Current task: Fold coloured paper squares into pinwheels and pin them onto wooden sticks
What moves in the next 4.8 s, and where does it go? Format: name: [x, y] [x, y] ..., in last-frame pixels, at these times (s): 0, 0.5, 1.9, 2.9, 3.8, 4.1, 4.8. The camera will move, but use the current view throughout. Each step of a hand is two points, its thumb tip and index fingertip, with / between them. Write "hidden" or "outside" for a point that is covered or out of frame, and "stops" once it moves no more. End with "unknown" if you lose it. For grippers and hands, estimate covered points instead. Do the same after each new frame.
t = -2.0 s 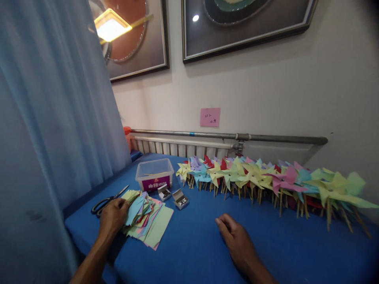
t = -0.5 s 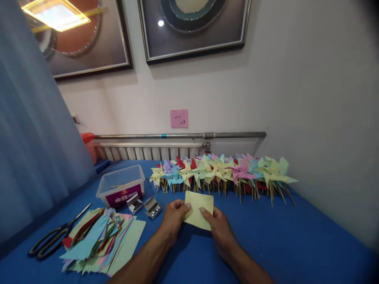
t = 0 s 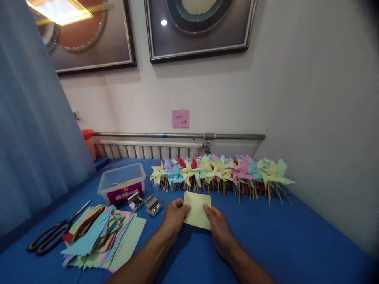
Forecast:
pale yellow pinwheel paper: [197, 210] [194, 207] [198, 209] [200, 213] [203, 217] [203, 217] [199, 215]
left hand: [194, 204]/[189, 207] [190, 201]/[185, 205] [195, 205]/[190, 204] [194, 204]/[188, 206] [188, 210]/[195, 213] [190, 211]/[195, 216] [199, 213]/[190, 214]
right hand: [203, 202]/[196, 203] [206, 201]/[202, 196] [203, 203]/[197, 201] [199, 207]/[197, 205] [200, 205]/[196, 207] [198, 208]/[197, 207] [196, 209]/[195, 207]

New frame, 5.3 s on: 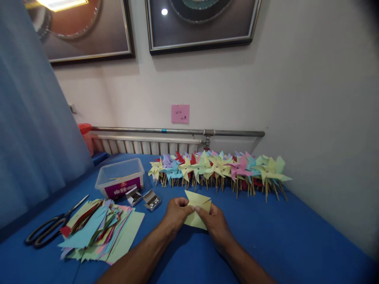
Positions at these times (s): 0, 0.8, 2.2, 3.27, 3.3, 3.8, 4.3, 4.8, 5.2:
pale yellow pinwheel paper: [197, 210] [196, 210] [196, 217] [195, 216] [196, 216] [196, 215] [195, 214] [193, 210] [189, 207]
left hand: [197, 207]/[189, 208] [194, 208]/[192, 209] [198, 209]/[191, 210] [193, 213]/[190, 211] [193, 213]/[189, 211] [195, 211]/[190, 211] [196, 210]/[190, 211] [193, 205]/[191, 205] [191, 203]/[185, 202]
right hand: [194, 204]/[193, 201] [204, 195]/[196, 197] [193, 208]/[194, 198] [197, 207]/[195, 206] [197, 207]/[195, 206] [198, 207]/[196, 205] [196, 206]/[197, 205] [201, 201]/[198, 191] [197, 210]/[191, 206]

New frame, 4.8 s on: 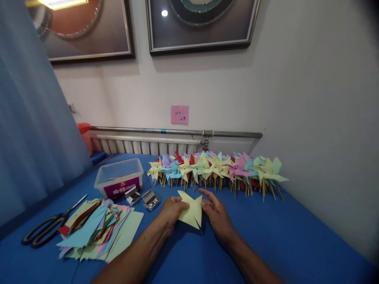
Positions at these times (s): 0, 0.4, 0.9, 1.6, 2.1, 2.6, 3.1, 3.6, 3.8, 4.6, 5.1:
pale yellow pinwheel paper: [191, 210] [187, 206] [188, 207] [190, 209] [190, 209] [190, 211] [190, 209] [190, 209] [191, 208] [192, 212] [184, 203]
left hand: [192, 205]/[189, 205] [190, 202]/[184, 202] [190, 204]/[186, 205] [193, 205]/[188, 207] [192, 207]/[189, 208] [194, 206]/[189, 209] [193, 203]/[189, 207] [193, 205]/[188, 207] [193, 204]/[190, 206] [194, 210]/[193, 208] [186, 198]/[182, 199]
right hand: [200, 201]/[197, 190] [196, 209]/[190, 205] [194, 206]/[192, 212] [193, 203]/[197, 211] [193, 207]/[199, 213] [194, 211]/[198, 217] [193, 204]/[196, 211] [192, 208]/[196, 212] [192, 204]/[196, 196] [194, 208]/[195, 192] [193, 213]/[186, 204]

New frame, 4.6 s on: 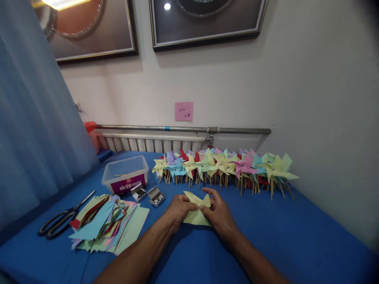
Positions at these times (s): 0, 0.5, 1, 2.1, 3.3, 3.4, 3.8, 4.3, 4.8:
pale yellow pinwheel paper: [197, 209] [189, 200] [188, 196] [187, 196] [192, 196] [192, 197] [193, 197] [193, 197] [199, 204]
left hand: [200, 207]/[198, 205] [191, 196]/[187, 196] [191, 195]/[185, 196] [190, 195]/[185, 196] [196, 198]/[190, 199] [196, 198]/[190, 199] [196, 198]/[192, 199] [197, 197]/[194, 199] [203, 201]/[201, 204]
right hand: [200, 205]/[200, 190] [198, 210]/[191, 201] [192, 207]/[191, 210] [197, 205]/[193, 209] [196, 204]/[198, 212] [197, 205]/[198, 213] [196, 205]/[198, 213] [196, 203]/[197, 210] [197, 200]/[197, 201]

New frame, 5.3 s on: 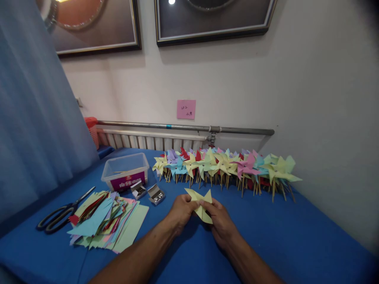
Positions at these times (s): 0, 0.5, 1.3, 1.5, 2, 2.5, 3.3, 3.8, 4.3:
left hand: [205, 202]/[203, 205] [203, 203]/[203, 203] [202, 201]/[201, 204] [204, 204]/[203, 201] [201, 202]/[197, 203] [201, 203]/[197, 201] stops

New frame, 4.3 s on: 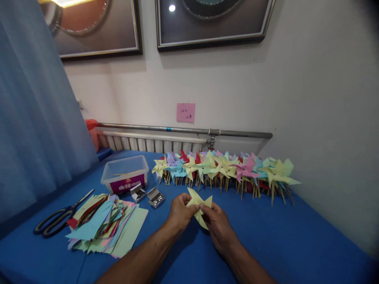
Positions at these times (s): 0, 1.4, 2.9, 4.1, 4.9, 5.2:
left hand: [203, 205]/[196, 201] [201, 207]/[196, 200] [205, 207]/[197, 200] [158, 198]/[158, 201] [172, 213]/[175, 217] [173, 215]/[174, 220]

